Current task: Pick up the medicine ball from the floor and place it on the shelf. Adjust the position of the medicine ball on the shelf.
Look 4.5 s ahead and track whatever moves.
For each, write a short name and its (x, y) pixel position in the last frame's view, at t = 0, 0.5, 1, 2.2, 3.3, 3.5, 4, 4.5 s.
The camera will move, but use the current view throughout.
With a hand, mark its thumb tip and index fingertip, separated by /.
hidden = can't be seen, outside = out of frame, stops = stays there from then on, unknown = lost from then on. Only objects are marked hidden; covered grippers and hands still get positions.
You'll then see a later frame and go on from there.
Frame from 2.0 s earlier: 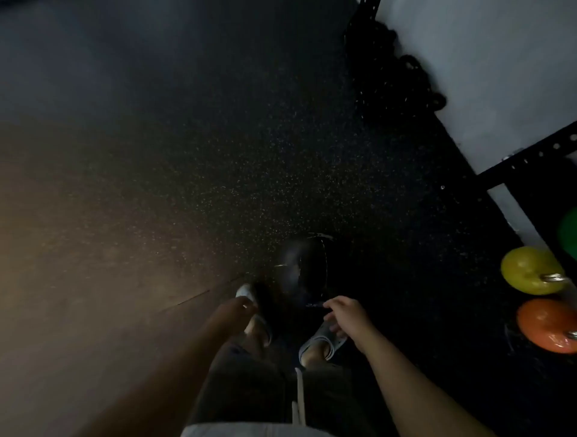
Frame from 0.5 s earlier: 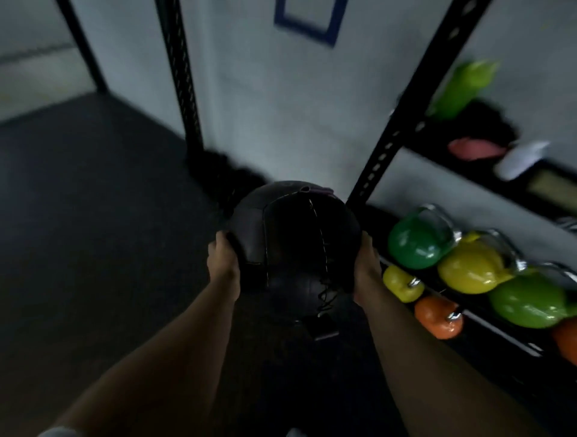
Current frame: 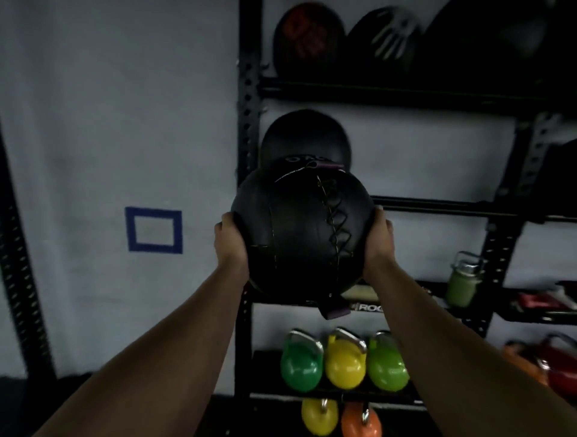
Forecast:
black laced 2KG medicine ball: (304, 230) (426, 195) (422, 162) (403, 164) (416, 163) stops
left hand: (232, 214)/(242, 218) (366, 170)/(364, 177) (377, 138)/(371, 145) (381, 144)/(366, 144) (499, 96)/(499, 92) (501, 71)/(494, 58) (520, 23)/outside (504, 12)/(475, 5)
right hand: (375, 206)/(365, 215) (512, 172)/(493, 179) (479, 148)/(468, 154) (428, 144)/(425, 143) (546, 94)/(538, 95) (550, 61)/(546, 56) (554, 14)/(551, 12) (557, 14)/(549, 5)

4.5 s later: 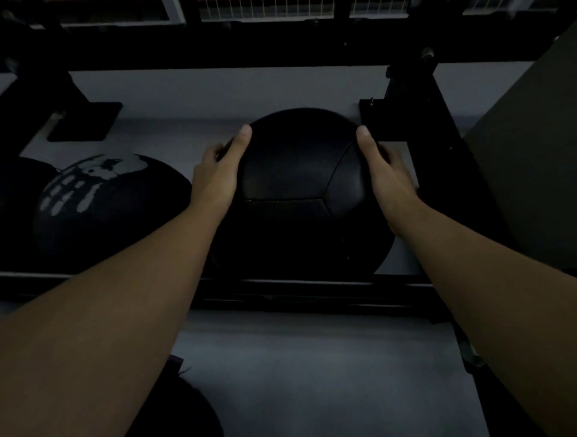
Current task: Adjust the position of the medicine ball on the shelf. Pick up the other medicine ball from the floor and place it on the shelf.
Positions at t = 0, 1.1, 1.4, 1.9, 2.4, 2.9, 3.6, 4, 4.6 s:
large black stitched medicine ball: (302, 196) (321, 130) (369, 204) outside outside outside outside outside outside
left hand: (251, 126)/(241, 142) outside/(172, 93) outside/(128, 141) unknown
right hand: (359, 124)/(369, 139) outside/(558, 41) unknown

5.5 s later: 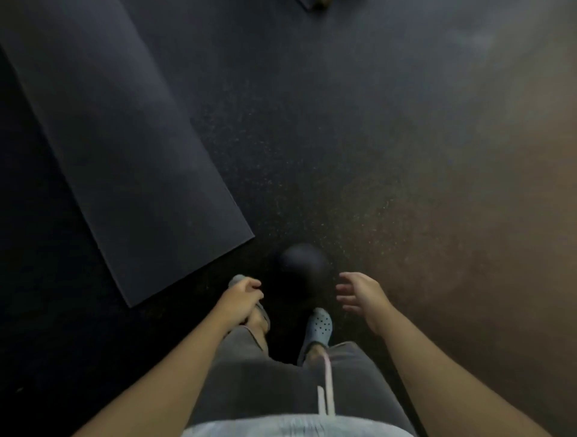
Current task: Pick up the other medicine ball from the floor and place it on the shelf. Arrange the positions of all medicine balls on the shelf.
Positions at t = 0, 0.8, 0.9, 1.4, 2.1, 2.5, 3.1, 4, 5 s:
small black rubber medicine ball: (300, 270) (303, 268) (302, 268) (304, 250) hidden hidden hidden hidden hidden
left hand: (261, 291)/(262, 284) (282, 249)/(281, 258) (284, 248)/(289, 255) (277, 226)/(287, 231) unknown
right hand: (345, 275)/(339, 278) (327, 263)/(322, 270) (325, 261)/(317, 268) (333, 230)/(323, 239) unknown

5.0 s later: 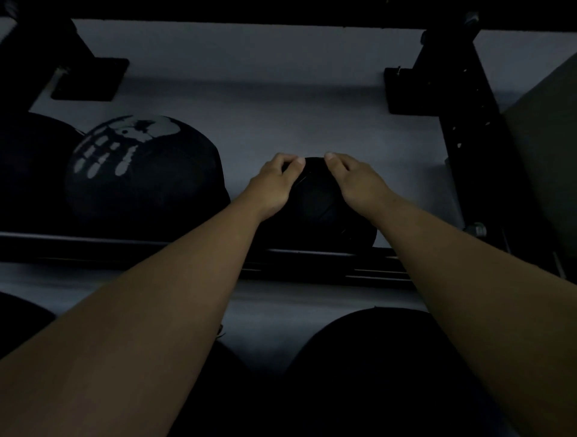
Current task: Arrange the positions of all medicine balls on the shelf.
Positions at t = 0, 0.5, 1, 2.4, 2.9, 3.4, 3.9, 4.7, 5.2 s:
black laced 2KG medicine ball: (216, 396) (216, 396) (216, 396) (216, 396) (216, 396) outside outside outside outside
large black stitched medicine ball: (383, 383) (383, 383) (383, 383) outside outside outside stops
left hand: (302, 156)/(300, 160) (299, 209)/(291, 171) (358, 321)/(342, 284) (425, 384)/(344, 330) (374, 367)/(325, 334) (71, 337)/(79, 330) (85, 345)/(88, 359) (107, 345)/(114, 337) (119, 349)/(138, 332)
right hand: (327, 153)/(325, 154) (325, 193)/(333, 166) (409, 302)/(395, 270) (447, 350)/(444, 315) (453, 373)/(435, 332) outside/(157, 376) (104, 375)/(170, 328) (128, 355)/(148, 328) (148, 376)/(172, 351)

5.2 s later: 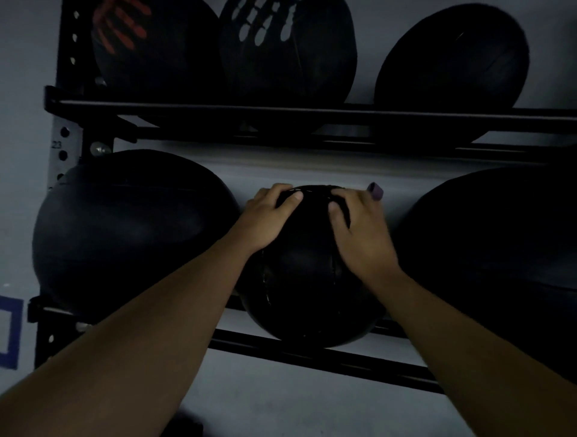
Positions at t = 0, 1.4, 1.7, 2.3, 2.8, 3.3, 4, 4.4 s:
left hand: (298, 191)/(294, 186) (297, 186)/(281, 193) (291, 185)/(278, 192) (188, 178)/(183, 162) (69, 166)/(78, 158) (70, 169)/(79, 165) (162, 143)/(174, 138) (327, 76)/(323, 71)
right hand: (331, 205)/(333, 195) (317, 198)/(320, 183) (320, 197)/(322, 182) (252, 188)/(260, 175) (115, 172)/(162, 156) (125, 169)/(163, 154) (211, 166)/(226, 152) (449, 95)/(453, 88)

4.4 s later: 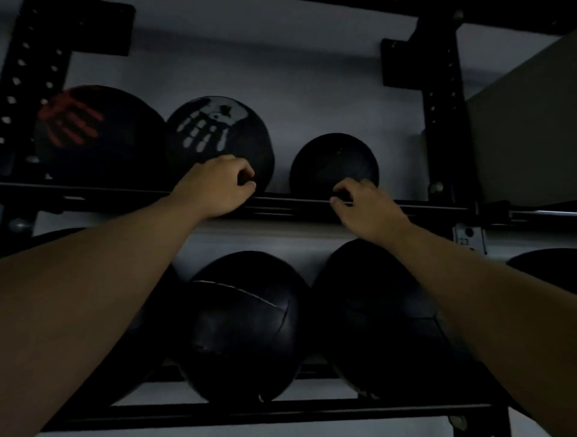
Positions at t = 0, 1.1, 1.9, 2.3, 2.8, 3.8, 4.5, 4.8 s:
small black rubber medicine ball: (334, 173) (336, 171) (319, 166) (316, 168) (335, 155) stops
left hand: (254, 184)/(251, 177) (342, 144)/(330, 132) (324, 145)/(320, 135) (321, 142)/(315, 128) (190, 110)/(179, 99) (149, 101)/(148, 94) (54, 109)/(57, 96) (57, 111)/(58, 97)
right hand: (331, 199)/(335, 191) (361, 140)/(367, 140) (336, 129)/(330, 133) (325, 132)/(319, 130) (224, 112)/(226, 99) (187, 110)/(196, 93) (61, 115)/(71, 91) (67, 115)/(74, 91)

